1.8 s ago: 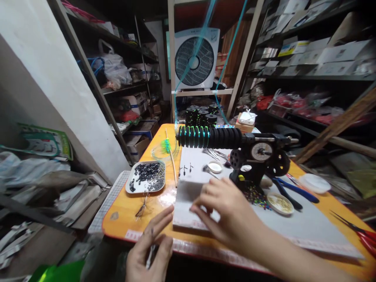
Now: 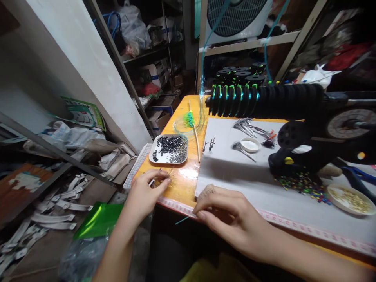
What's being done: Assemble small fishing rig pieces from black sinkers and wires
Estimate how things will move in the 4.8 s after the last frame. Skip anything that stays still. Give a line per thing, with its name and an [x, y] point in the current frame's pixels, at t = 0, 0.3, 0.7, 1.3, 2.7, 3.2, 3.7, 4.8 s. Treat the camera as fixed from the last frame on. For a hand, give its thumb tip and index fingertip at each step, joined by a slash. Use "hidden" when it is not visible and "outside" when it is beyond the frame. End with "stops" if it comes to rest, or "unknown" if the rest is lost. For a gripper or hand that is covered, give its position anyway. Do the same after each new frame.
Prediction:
bundle of thin wire loops: [166, 175] [175, 209] [174, 225] [184, 224] [163, 186] stops
small silver metal tool: [152, 183] [150, 232] [143, 260] [156, 258] hidden hidden hidden [176, 247]
thin teal fishing line: [183, 220] [186, 223] [189, 228] [191, 234] hidden hidden hidden [188, 225]
left hand: [170, 179]/[170, 178] [175, 215]/[175, 213] [172, 234]/[174, 233] [182, 233]/[184, 233] [169, 187]/[165, 180] [180, 209]/[182, 219] [186, 217]/[188, 226] [179, 228]/[184, 240]
right hand: [200, 213]/[196, 222] [202, 206]/[197, 213] [202, 218]/[195, 226] [196, 233]/[188, 232] [203, 212]/[204, 222] [201, 207]/[199, 214] [201, 217]/[195, 224] [199, 227]/[196, 233]

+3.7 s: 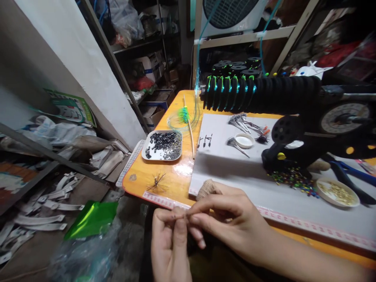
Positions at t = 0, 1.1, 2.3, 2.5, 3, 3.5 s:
small silver metal tool: hidden [166, 249] hidden hidden hidden [142, 182]
thin teal fishing line: hidden [180, 224] [183, 216] [185, 215] [190, 213] [187, 211]
left hand: [178, 215]/[181, 224] [170, 228]/[175, 241] [154, 215]/[155, 219] [135, 153]/[132, 158] [169, 150]/[169, 153] [169, 170]/[169, 169]
right hand: [194, 215]/[188, 223] [192, 226]/[189, 232] [201, 212]/[197, 221] [202, 209]/[201, 217] [203, 210]/[202, 219] [196, 209]/[196, 220]

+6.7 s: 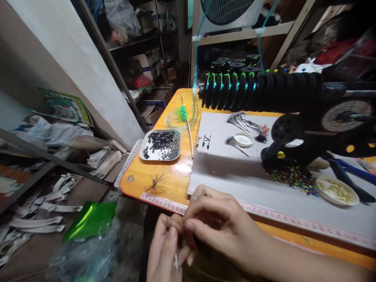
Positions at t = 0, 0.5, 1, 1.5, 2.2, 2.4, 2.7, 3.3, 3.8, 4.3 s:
bundle of thin wire loops: [154, 184] [154, 184] [154, 184] [154, 184] [156, 182] [160, 179] [159, 179] [174, 188] [175, 189] [169, 193]
small silver metal tool: [176, 262] [189, 253] [186, 254] [182, 255] [143, 210] [136, 201] [126, 190] [148, 189] [153, 201] hidden
left hand: [177, 222]/[180, 233] [180, 227]/[181, 240] [168, 230]/[169, 250] [177, 228]/[174, 237] [151, 192]/[153, 182] [156, 189]/[161, 187] [144, 174]/[143, 164] [169, 184]/[168, 177] [174, 194]/[175, 181] [163, 205]/[168, 201]
right hand: [186, 222]/[184, 231] [188, 224]/[183, 232] [191, 227]/[183, 230] [190, 235]/[182, 241] [187, 218]/[191, 224] [188, 213]/[186, 221] [191, 207]/[190, 215] [193, 194]/[192, 202] [195, 193]/[194, 201] [197, 201]/[192, 206]

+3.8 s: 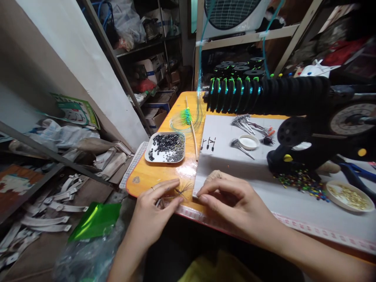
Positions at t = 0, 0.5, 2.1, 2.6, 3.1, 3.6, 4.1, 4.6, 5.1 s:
small silver metal tool: [159, 203] hidden hidden hidden outside [170, 267] [185, 252] hidden hidden
left hand: [179, 196]/[181, 183] [168, 207]/[174, 202] [155, 223]/[165, 220] outside outside [175, 220]/[176, 219] [185, 217]/[185, 221] [199, 220]/[200, 227] [195, 223]/[196, 232]
right hand: [201, 195]/[199, 203] [203, 203]/[198, 208] [206, 216]/[201, 225] unknown

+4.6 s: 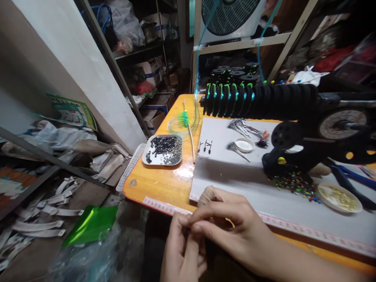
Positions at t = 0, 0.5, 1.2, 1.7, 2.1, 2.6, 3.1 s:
thin teal fishing line: hidden hidden [184, 234] [184, 235] [188, 233] [193, 231] [191, 227]
left hand: [196, 223]/[197, 229] [192, 226]/[192, 235] [173, 239]/[174, 237] [173, 238]/[178, 237] [181, 236]/[185, 237] [156, 237]/[154, 238] [183, 230]/[185, 248]
right hand: [194, 222]/[189, 227] [198, 221]/[193, 230] [196, 236]/[191, 245] [195, 237]/[190, 246] [194, 234]/[188, 236] [206, 232]/[208, 238] [197, 224]/[195, 233]

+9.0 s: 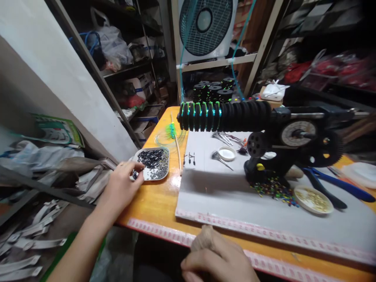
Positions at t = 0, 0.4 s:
small black sinker: [143, 169] [169, 247]
left hand: [141, 173]/[145, 172] [173, 252]/[172, 242]

